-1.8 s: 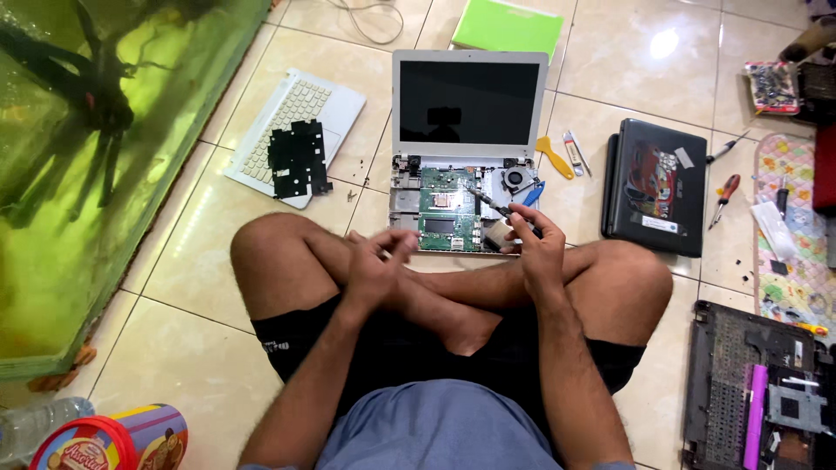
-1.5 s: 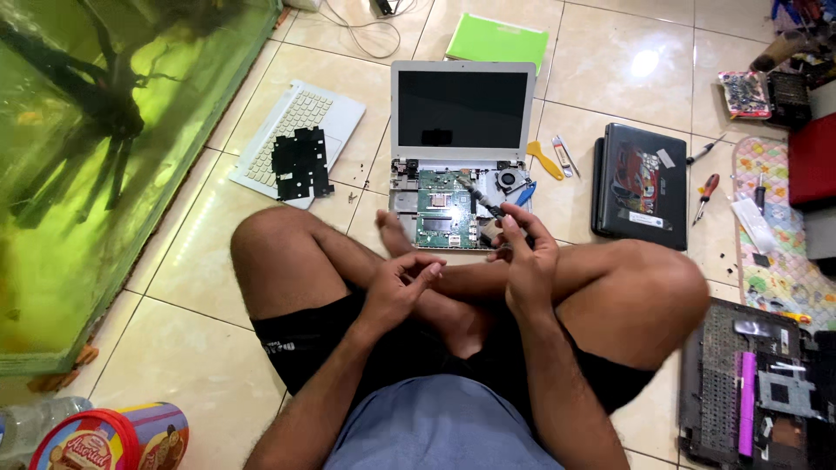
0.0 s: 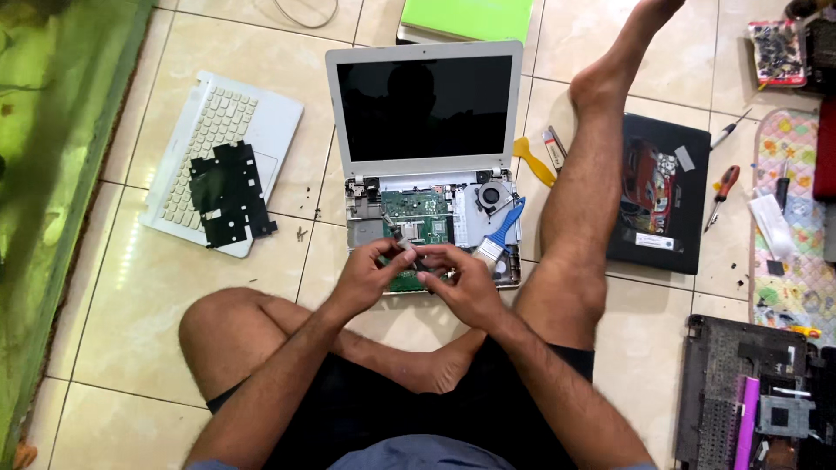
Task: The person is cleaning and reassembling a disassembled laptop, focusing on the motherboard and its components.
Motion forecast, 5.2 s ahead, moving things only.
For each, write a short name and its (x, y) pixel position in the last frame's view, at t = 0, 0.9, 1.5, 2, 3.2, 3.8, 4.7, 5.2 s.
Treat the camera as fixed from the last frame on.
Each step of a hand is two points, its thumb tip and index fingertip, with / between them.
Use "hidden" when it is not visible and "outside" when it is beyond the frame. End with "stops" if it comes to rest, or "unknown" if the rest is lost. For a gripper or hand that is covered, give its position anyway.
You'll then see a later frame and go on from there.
black and silver screwdriver: (415, 255) (538, 143) (528, 163) (453, 227) (449, 226) (444, 238) hidden hidden
blue-handled paintbrush: (500, 234) (500, 234) (500, 234) (500, 234) (500, 234) (489, 238) (477, 228) (462, 222)
small square metal heatsink plate: (410, 231) (410, 231) (410, 231) (410, 231) (355, 205) (379, 221) (393, 234) (396, 237)
left hand: (418, 252)/(411, 261) (351, 229)/(348, 231) (338, 239)/(334, 240) (366, 235)/(369, 226) (337, 199)/(359, 191) (363, 217)/(383, 209) (381, 228)/(401, 215) (387, 234)/(402, 223)
right hand: (414, 274)/(414, 241) (537, 150)/(541, 137) (525, 171)/(532, 163) (448, 228)/(447, 229) (439, 228)/(446, 220) (480, 231)/(518, 207) (484, 210)/(478, 214) (442, 215)/(450, 210)

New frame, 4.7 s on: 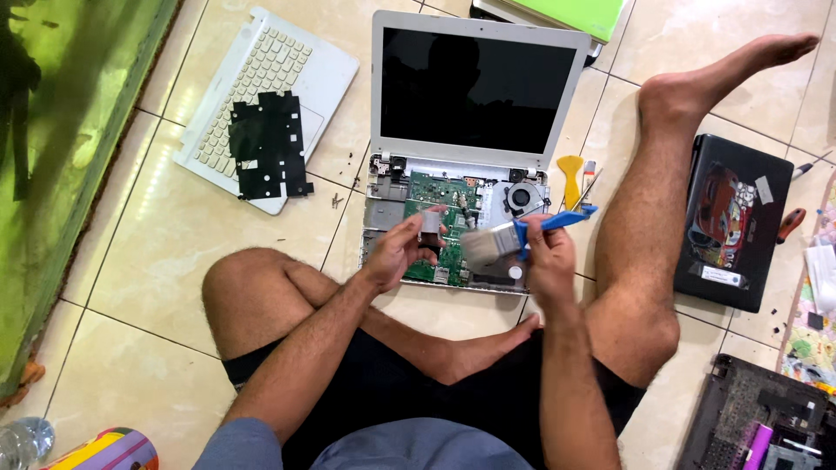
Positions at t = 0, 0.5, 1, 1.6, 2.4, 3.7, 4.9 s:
blue-handled paintbrush: (520, 235) (518, 220) (472, 232) (442, 234) (468, 211) (460, 219) (478, 217)
small square metal heatsink plate: (430, 225) (431, 228) (420, 229) (406, 230) hidden (413, 230) hidden
left hand: (418, 217)/(439, 205) (422, 224)/(438, 214) (411, 206)/(427, 217) (395, 200)/(421, 219) (401, 203)/(445, 216) (401, 196)/(443, 216) (406, 205)/(445, 221)
right hand: (532, 218)/(524, 221) (486, 215)/(496, 212) (447, 241)/(455, 229) (419, 251)/(420, 252) (444, 224)/(452, 213) (441, 234)/(445, 226) (445, 227)/(453, 219)

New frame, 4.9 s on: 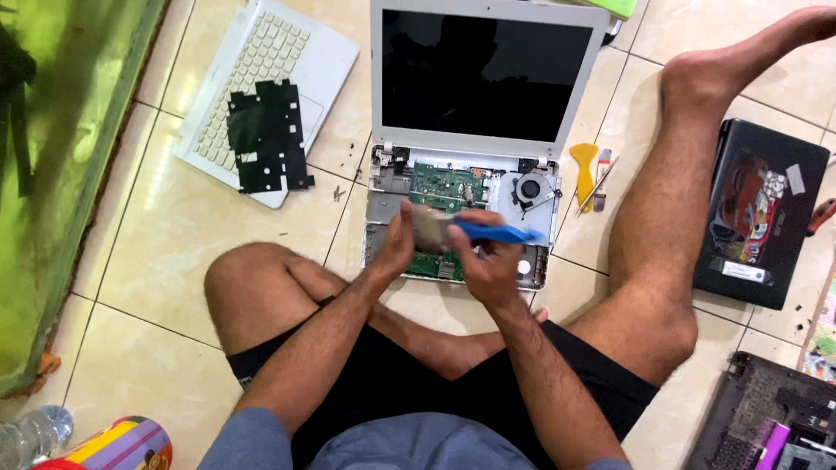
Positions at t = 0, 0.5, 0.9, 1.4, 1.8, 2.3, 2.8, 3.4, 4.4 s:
black and silver screwdriver: hidden hidden hidden hidden hidden hidden hidden (482, 235) (473, 219)
blue-handled paintbrush: (470, 231) (484, 225) (474, 237) (475, 237) (463, 242) (489, 225) (478, 219) (580, 210) (572, 223)
small square metal heatsink plate: hidden hidden (406, 215) (410, 214) (410, 213) (419, 222) (385, 207) (343, 187) (388, 199)
left hand: (407, 201)/(448, 215) (403, 208)/(449, 229) (380, 182)/(437, 189) (387, 192)/(426, 192) (372, 189)/(417, 196) (391, 193)/(425, 208) (410, 201)/(445, 212) (308, 159)/(349, 163) (394, 196)/(396, 189)
right hand: (447, 224)/(455, 215) (460, 219)/(467, 212) (447, 236)/(460, 225) (455, 226)/(464, 221) (440, 240)/(448, 231) (471, 214)/(475, 208) (466, 215)/(469, 208) (579, 204)/(592, 189) (462, 232)/(480, 209)

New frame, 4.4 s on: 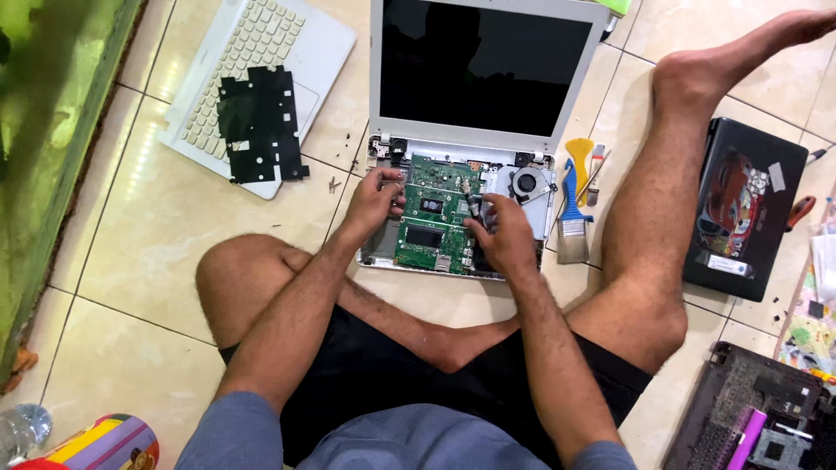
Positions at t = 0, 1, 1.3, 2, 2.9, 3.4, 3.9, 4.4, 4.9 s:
black and silver screwdriver: (475, 209) (491, 211) (495, 208) (448, 210) (448, 206) (449, 208) (490, 194) stops
small square metal heatsink plate: (389, 188) (392, 196) (397, 184) (429, 208) (433, 206) stops
left hand: (396, 185)/(397, 178) (399, 197)/(403, 191) (407, 194)/(403, 173) (427, 211)/(427, 176) (408, 212)/(420, 191) (425, 221)/(427, 195) (431, 223)/(434, 198) (432, 221)/(434, 199) (427, 182)/(420, 166)
right hand: (464, 223)/(482, 200) (478, 221)/(486, 206) (476, 208)/(483, 201) (435, 221)/(437, 197) (438, 218)/(440, 196) (439, 219)/(440, 196) (469, 200)/(470, 186) stops

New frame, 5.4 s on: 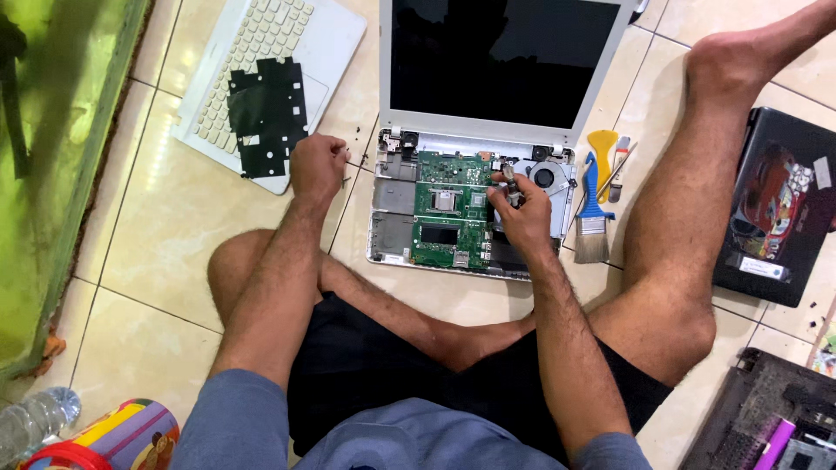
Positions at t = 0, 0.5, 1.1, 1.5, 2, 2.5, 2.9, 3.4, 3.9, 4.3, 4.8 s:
black and silver screwdriver: (512, 189) (510, 190) (529, 227) (528, 224) (520, 216) (522, 217) (519, 217) (524, 216) (496, 186) (486, 186) (468, 187)
left hand: (347, 154)/(345, 144) (358, 138)/(355, 137) (410, 184)/(416, 195) (453, 203)/(452, 205) (451, 206)/(452, 207) (453, 209)/(452, 209) (452, 207)/(451, 207) (449, 203)/(448, 197) (452, 215)/(456, 193) stops
right hand: (492, 188)/(494, 176) (487, 191)/(491, 178) (507, 229)/(518, 214) (517, 223)/(538, 212) (517, 215)/(535, 209) (519, 214)/(536, 209) (514, 216)/(535, 209) (516, 213)/(536, 206) (483, 188)/(492, 177) (480, 184)/(484, 175) (469, 188)/(465, 186)

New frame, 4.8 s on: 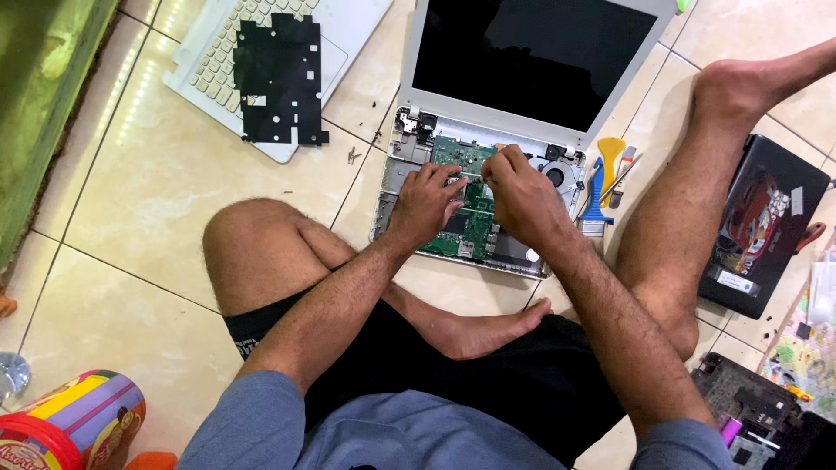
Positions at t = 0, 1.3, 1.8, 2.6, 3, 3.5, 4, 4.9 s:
black and silver screwdriver: (489, 178) hidden hidden hidden hidden (504, 184) (528, 222) (509, 216)
left hand: (457, 205)/(466, 183) (458, 204)/(466, 182) (414, 126)/(412, 128) (372, 108)/(369, 111) (391, 127)/(397, 136) (456, 198)/(452, 196) (466, 199)/(465, 197) (448, 207)/(462, 191)
right hand: (489, 179)/(486, 176) (482, 172)/(480, 158) (484, 171)/(481, 160) (493, 180)/(481, 168) (492, 176)/(466, 154) (502, 185)/(502, 177) (520, 219)/(527, 210) (506, 213)/(510, 209)

